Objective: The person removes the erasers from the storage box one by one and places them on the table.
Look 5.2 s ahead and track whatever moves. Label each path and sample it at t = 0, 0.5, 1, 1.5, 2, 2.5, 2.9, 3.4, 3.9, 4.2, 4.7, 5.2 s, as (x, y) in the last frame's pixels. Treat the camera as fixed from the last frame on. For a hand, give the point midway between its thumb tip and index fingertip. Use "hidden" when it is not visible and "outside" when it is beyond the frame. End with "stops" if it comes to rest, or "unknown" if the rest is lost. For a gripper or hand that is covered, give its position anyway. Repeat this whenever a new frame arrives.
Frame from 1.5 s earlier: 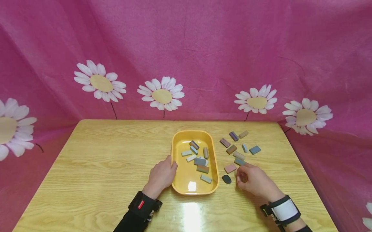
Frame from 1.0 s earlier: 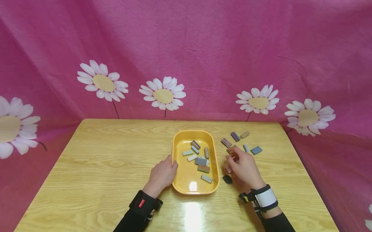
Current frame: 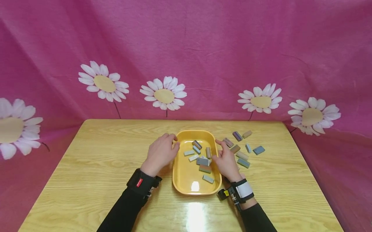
brown and purple eraser: (197, 144) (197, 144) (186, 145) (175, 146) (164, 148) (162, 148) stops
left hand: (181, 141) (201, 144) (203, 146) (193, 137) (168, 146) (176, 137) (203, 141) (201, 152) (188, 145) (172, 149) (165, 154) (184, 141)

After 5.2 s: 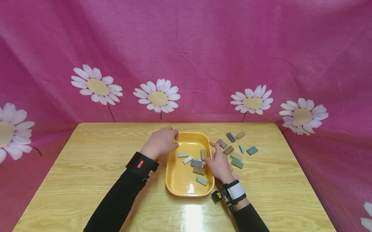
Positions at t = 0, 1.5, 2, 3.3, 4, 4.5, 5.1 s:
pale gray-green eraser: (183, 155) hidden (143, 158) (140, 161) stops
left hand: (178, 142) (160, 151) (148, 158) (192, 156) (170, 140) (147, 149) (180, 142)

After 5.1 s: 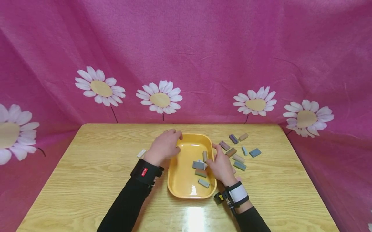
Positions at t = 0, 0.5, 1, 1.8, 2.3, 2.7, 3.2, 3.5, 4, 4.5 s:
tan eraser: (205, 156) (205, 156) (205, 156) (205, 156) (205, 156) (205, 156) hidden hidden hidden (163, 145)
left hand: (182, 143) (204, 162) (204, 163) (157, 168) (165, 157) (196, 151) (208, 157) (206, 158) (188, 145) (166, 144)

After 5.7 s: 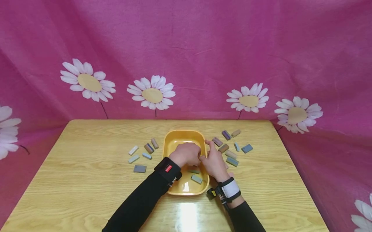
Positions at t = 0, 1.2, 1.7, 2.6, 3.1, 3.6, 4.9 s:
left hand: (199, 158) (172, 149) (154, 159) (198, 159) (195, 171) (187, 162) (175, 162)

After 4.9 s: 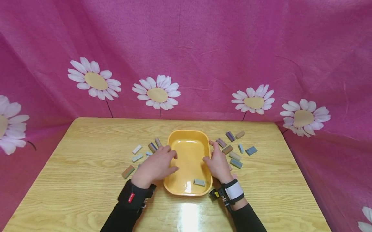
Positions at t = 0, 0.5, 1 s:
left hand: (179, 162) (204, 173) (200, 180)

